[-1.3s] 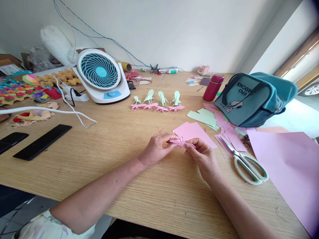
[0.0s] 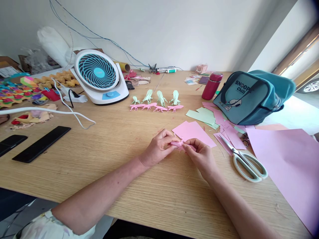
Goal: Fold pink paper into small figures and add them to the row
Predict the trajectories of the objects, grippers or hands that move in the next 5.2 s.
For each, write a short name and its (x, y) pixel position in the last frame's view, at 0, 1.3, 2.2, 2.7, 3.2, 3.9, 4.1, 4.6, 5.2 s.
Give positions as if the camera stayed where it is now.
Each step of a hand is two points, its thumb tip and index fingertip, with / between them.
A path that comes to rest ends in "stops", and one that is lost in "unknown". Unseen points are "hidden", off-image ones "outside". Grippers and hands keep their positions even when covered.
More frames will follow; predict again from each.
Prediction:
left hand: (177, 145)/(182, 142) (179, 147)/(181, 146) stops

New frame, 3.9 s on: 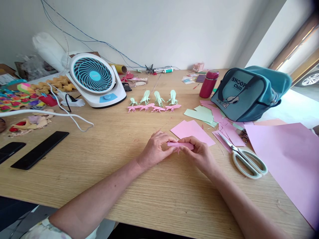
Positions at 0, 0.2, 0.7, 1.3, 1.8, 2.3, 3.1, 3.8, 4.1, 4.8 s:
left hand: (178, 147)/(177, 145) (178, 148)/(178, 145) (178, 148)/(180, 146) (178, 148)/(179, 147) (176, 146)/(177, 147) (173, 143)/(174, 143) stops
right hand: (180, 146)/(178, 144) (180, 145)/(180, 143) (181, 144)/(183, 142) (181, 143)/(181, 147) (179, 149)/(176, 147) (181, 144)/(180, 139) (184, 139)/(187, 147) (183, 144)/(181, 143) (184, 143)/(182, 145) (181, 146)/(179, 141)

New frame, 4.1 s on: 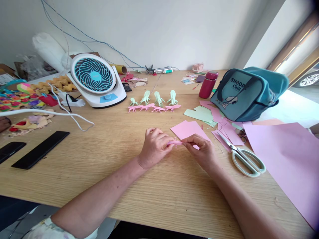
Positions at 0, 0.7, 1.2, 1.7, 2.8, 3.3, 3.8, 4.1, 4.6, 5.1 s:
left hand: (172, 142)/(174, 143) (173, 143)/(175, 144) (174, 143)/(175, 145) (174, 143)/(175, 145) (173, 143)/(174, 144) (176, 146)/(174, 145) (178, 146)/(174, 144) (180, 148)/(173, 144) (170, 137)/(170, 139) (168, 139)/(173, 137)
right hand: (184, 142)/(182, 145) (181, 145)/(179, 140) (179, 145)/(179, 141) (179, 145)/(182, 140) (180, 144)/(181, 139) (179, 144)/(179, 143) (181, 143)/(180, 137) (189, 136)/(189, 133) (194, 135)/(192, 132) (190, 139)/(186, 136)

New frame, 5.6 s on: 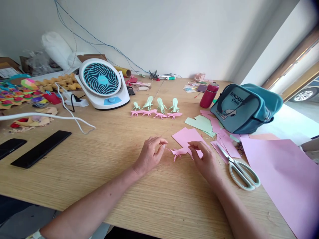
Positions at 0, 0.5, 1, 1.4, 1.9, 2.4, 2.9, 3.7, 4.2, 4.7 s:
pink folded paper insect: (179, 152) (179, 152) (182, 151) (178, 145) (170, 121) (175, 120) stops
left hand: (164, 145)/(168, 146) (179, 150)/(178, 147) (178, 152)/(180, 150) (176, 146)/(177, 146) (168, 123)/(169, 119) (174, 122)/(174, 118) (171, 120)/(171, 115) (169, 121)/(169, 117) (164, 120)/(168, 114) (166, 120)/(168, 115)
right hand: (192, 147)/(189, 146) (194, 144)/(190, 142) (198, 141)/(194, 139) (200, 141)/(196, 138) (199, 139)/(197, 136) (198, 140)/(196, 137) stops

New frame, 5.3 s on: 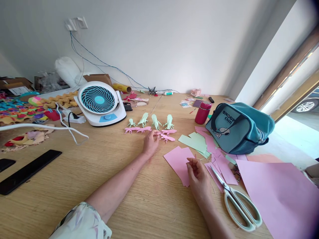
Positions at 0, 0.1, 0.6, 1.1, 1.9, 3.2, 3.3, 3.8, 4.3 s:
left hand: (157, 137)/(159, 133) (157, 139)/(160, 135) (173, 183)/(176, 186) (176, 192)/(167, 194) (177, 199)/(166, 202) (177, 205)/(166, 206) (177, 205)/(166, 206) (180, 206)/(170, 206) (180, 203)/(168, 200)
right hand: (188, 164)/(187, 160) (189, 164)/(187, 160) (189, 164)/(188, 160) (190, 164)/(189, 161) (190, 165)/(187, 162) (191, 164)/(187, 164) (193, 164)/(189, 163) (203, 163)/(203, 162) (203, 163)/(203, 164)

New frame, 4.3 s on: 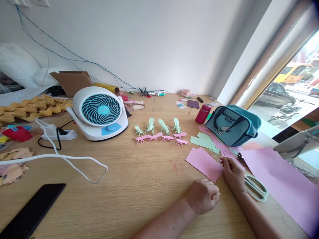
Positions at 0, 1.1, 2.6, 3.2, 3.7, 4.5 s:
left hand: (217, 197)/(210, 198) (214, 197)/(205, 196) (217, 198)/(207, 196) (216, 195)/(205, 193) stops
right hand: (223, 159)/(220, 159) (222, 160)/(219, 160) (208, 176)/(207, 160) (210, 173)/(210, 162) (211, 174)/(215, 162) (215, 169)/(220, 161)

